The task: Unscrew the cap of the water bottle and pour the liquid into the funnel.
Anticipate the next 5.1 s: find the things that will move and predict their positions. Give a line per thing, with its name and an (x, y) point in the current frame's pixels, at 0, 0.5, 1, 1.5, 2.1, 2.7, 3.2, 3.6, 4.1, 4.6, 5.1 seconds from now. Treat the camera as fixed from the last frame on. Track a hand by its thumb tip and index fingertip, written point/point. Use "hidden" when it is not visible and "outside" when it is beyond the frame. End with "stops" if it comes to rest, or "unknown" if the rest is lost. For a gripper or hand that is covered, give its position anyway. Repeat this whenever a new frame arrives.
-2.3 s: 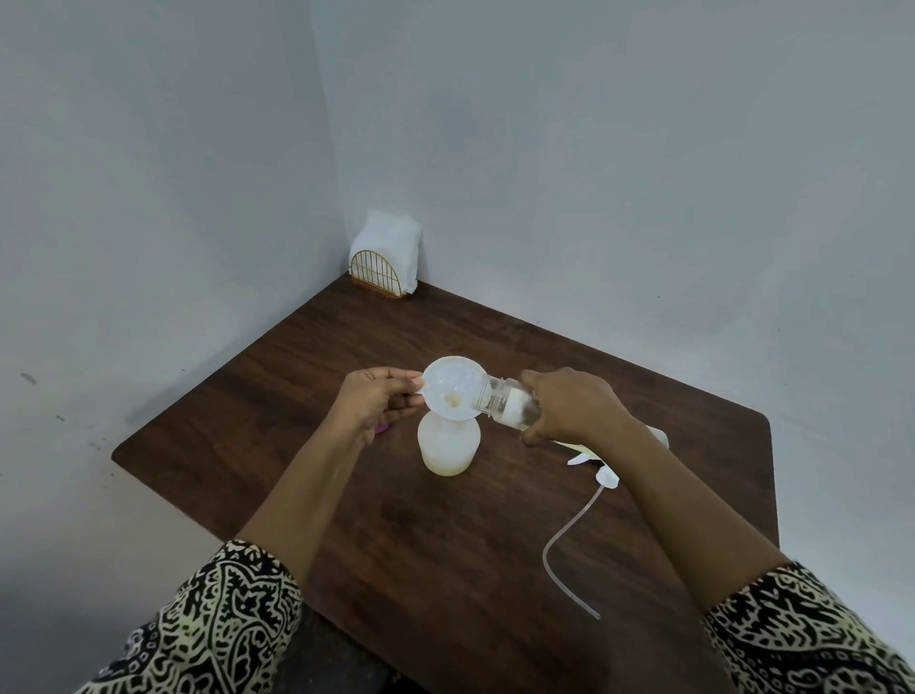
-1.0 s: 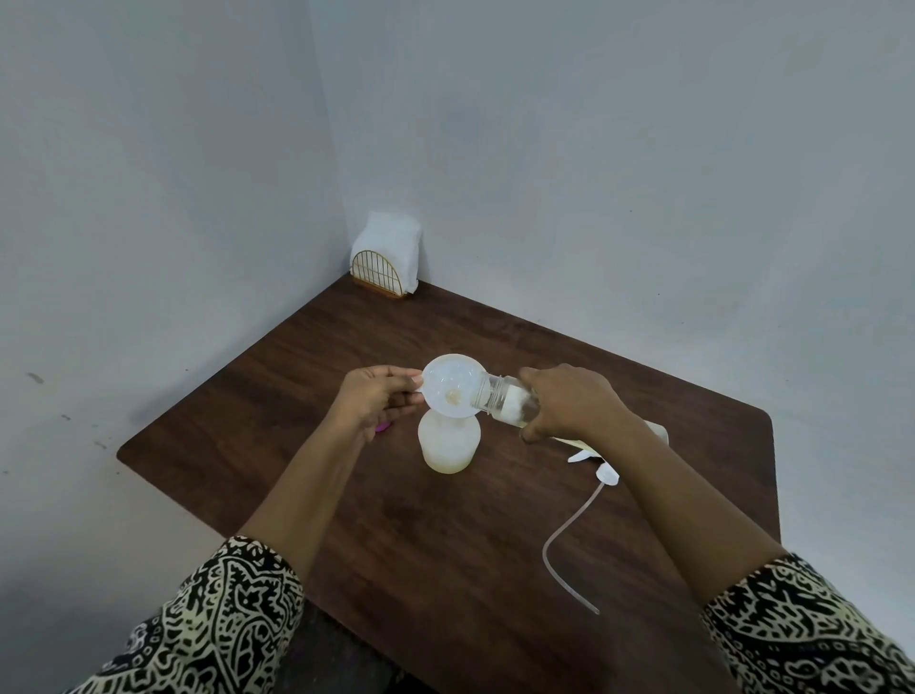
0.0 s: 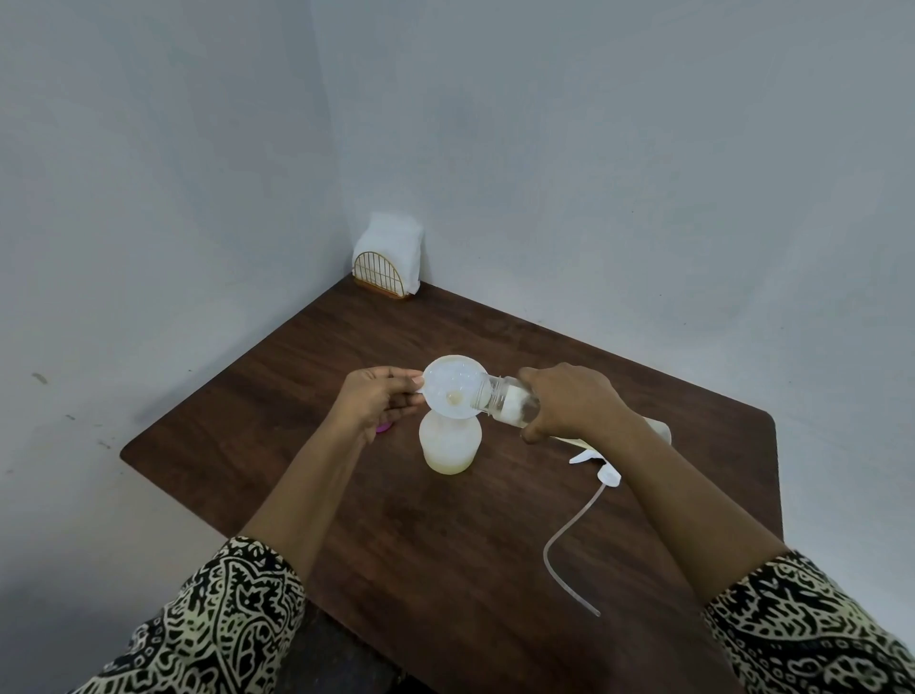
clear water bottle: (558, 412) (559, 412) (557, 412) (553, 433) (557, 434) (557, 421) stops
right hand: (520, 429)/(525, 390) (522, 429)/(526, 391) (522, 429)/(525, 390) (513, 445)/(523, 411) (515, 444)/(529, 412) (518, 438)/(528, 402) stops

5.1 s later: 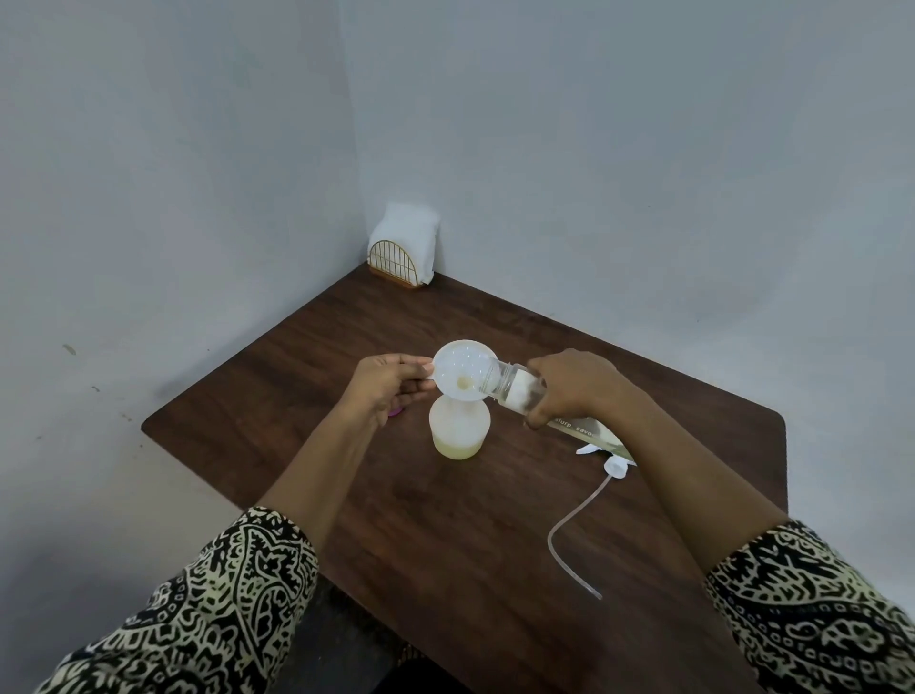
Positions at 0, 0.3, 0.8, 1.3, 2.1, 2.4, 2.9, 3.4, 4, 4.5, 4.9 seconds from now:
clear water bottle: (565, 409) (566, 417) (562, 427) (568, 405) (567, 408) (563, 423) (530, 373) (499, 298) (433, 280) (323, 308) (269, 353)
purple bottle cap: (395, 412) (395, 412) (395, 412) (395, 412) (395, 412) (395, 412) (395, 412) (395, 412) (395, 412) (395, 412) (383, 366)
left hand: (430, 370)/(433, 365) (429, 371)/(432, 366) (429, 371)/(430, 366) (429, 370)/(432, 365) (431, 371)/(435, 366) (432, 372)/(433, 367) (434, 369)/(434, 366) (432, 367)/(432, 368) (383, 334)/(388, 333) (349, 333)/(332, 288) (297, 372)/(272, 336)
right hand: (525, 421)/(535, 390) (521, 427)/(534, 395) (514, 433)/(517, 403) (524, 420)/(533, 388) (523, 422)/(535, 391) (515, 430)/(532, 401) (492, 368)/(506, 330) (464, 287)/(486, 258) (396, 258)/(422, 229) (271, 290)/(299, 258) (344, 380)/(354, 350)

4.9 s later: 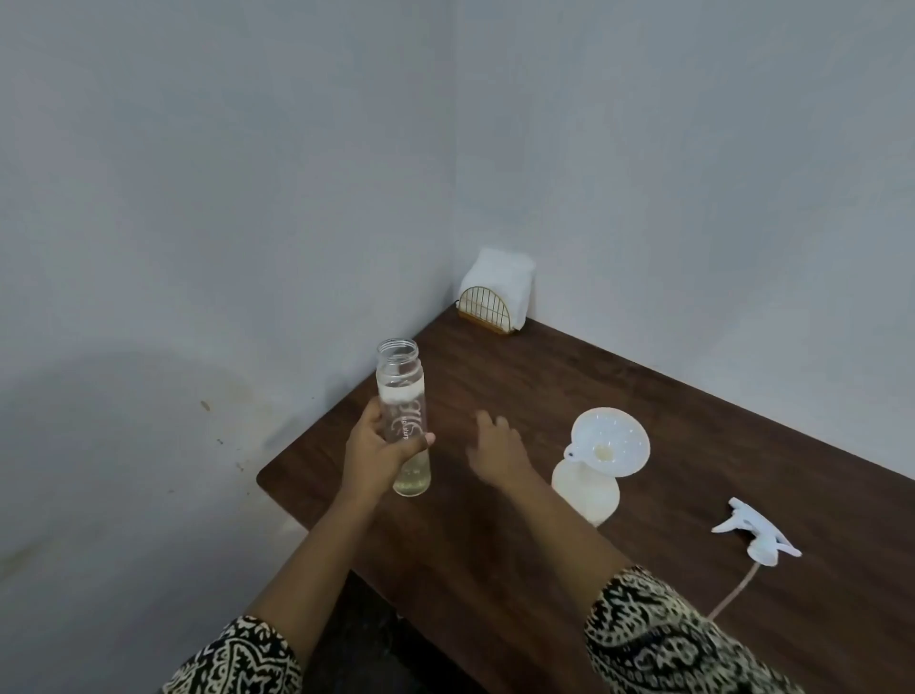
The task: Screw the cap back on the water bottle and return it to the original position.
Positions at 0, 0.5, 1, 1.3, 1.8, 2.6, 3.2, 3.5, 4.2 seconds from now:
clear water bottle: (405, 421) (397, 419) (450, 373) (484, 361) (513, 369) (535, 357) (550, 356) (556, 348) (545, 320)
purple bottle cap: (498, 424) (498, 352) (499, 239) (518, 261) (549, 287) (567, 284) (578, 286) (580, 277) (544, 282)
left hand: (435, 442)/(405, 401) (426, 443)/(400, 398) (474, 402)/(460, 355) (504, 391)/(496, 341) (530, 399)/(527, 348) (550, 389)/(544, 341) (570, 377)/(557, 342) (587, 365)/(560, 328) (566, 332)/(544, 311)
right hand: (468, 444)/(473, 411) (467, 454)/(473, 435) (490, 241)/(514, 229) (515, 278)/(517, 234) (557, 304)/(522, 270) (604, 211)/(604, 249) (563, 309)/(558, 267) (567, 313)/(571, 256) (602, 485)/(623, 445)

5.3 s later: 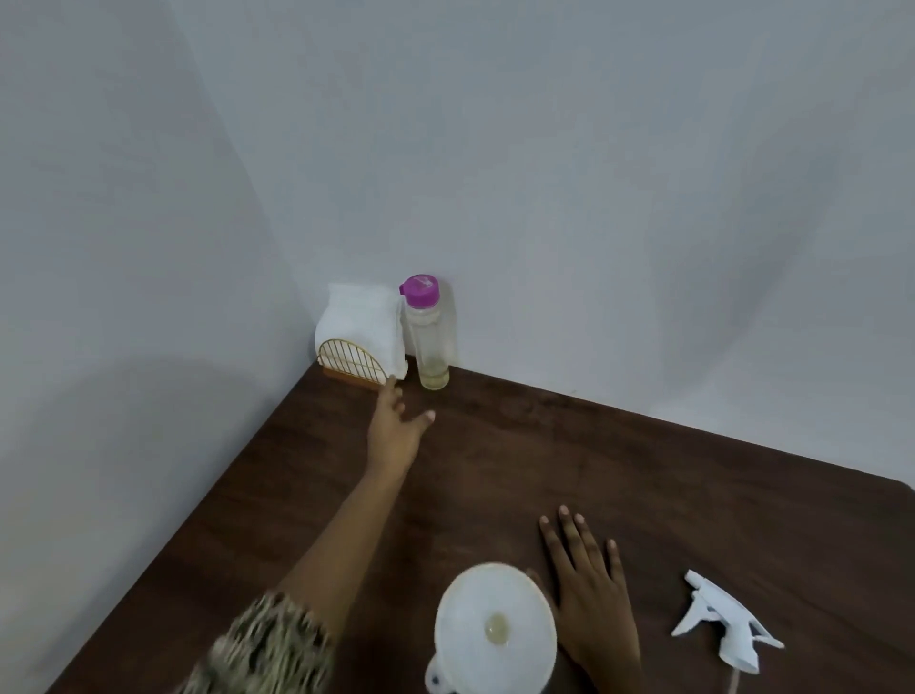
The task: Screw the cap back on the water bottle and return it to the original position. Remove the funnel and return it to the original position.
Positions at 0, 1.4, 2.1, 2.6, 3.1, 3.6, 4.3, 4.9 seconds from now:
white plastic funnel: (495, 628) (490, 627) (486, 618) (481, 619) (480, 614) (501, 593) (526, 539) (490, 460)
left hand: (433, 418)/(395, 379) (520, 664)/(477, 592) (522, 662)/(479, 596) (520, 663)/(478, 594) (525, 668)/(479, 597) (524, 665)/(482, 592) (525, 686)/(477, 587) (441, 457)/(441, 443)
right hand: (530, 571)/(547, 527) (487, 571)/(474, 569) (514, 567)/(483, 548) (508, 558)/(480, 535) (508, 555)/(488, 537) (537, 550)/(513, 536) (562, 520)/(554, 515) (530, 434)/(523, 446)

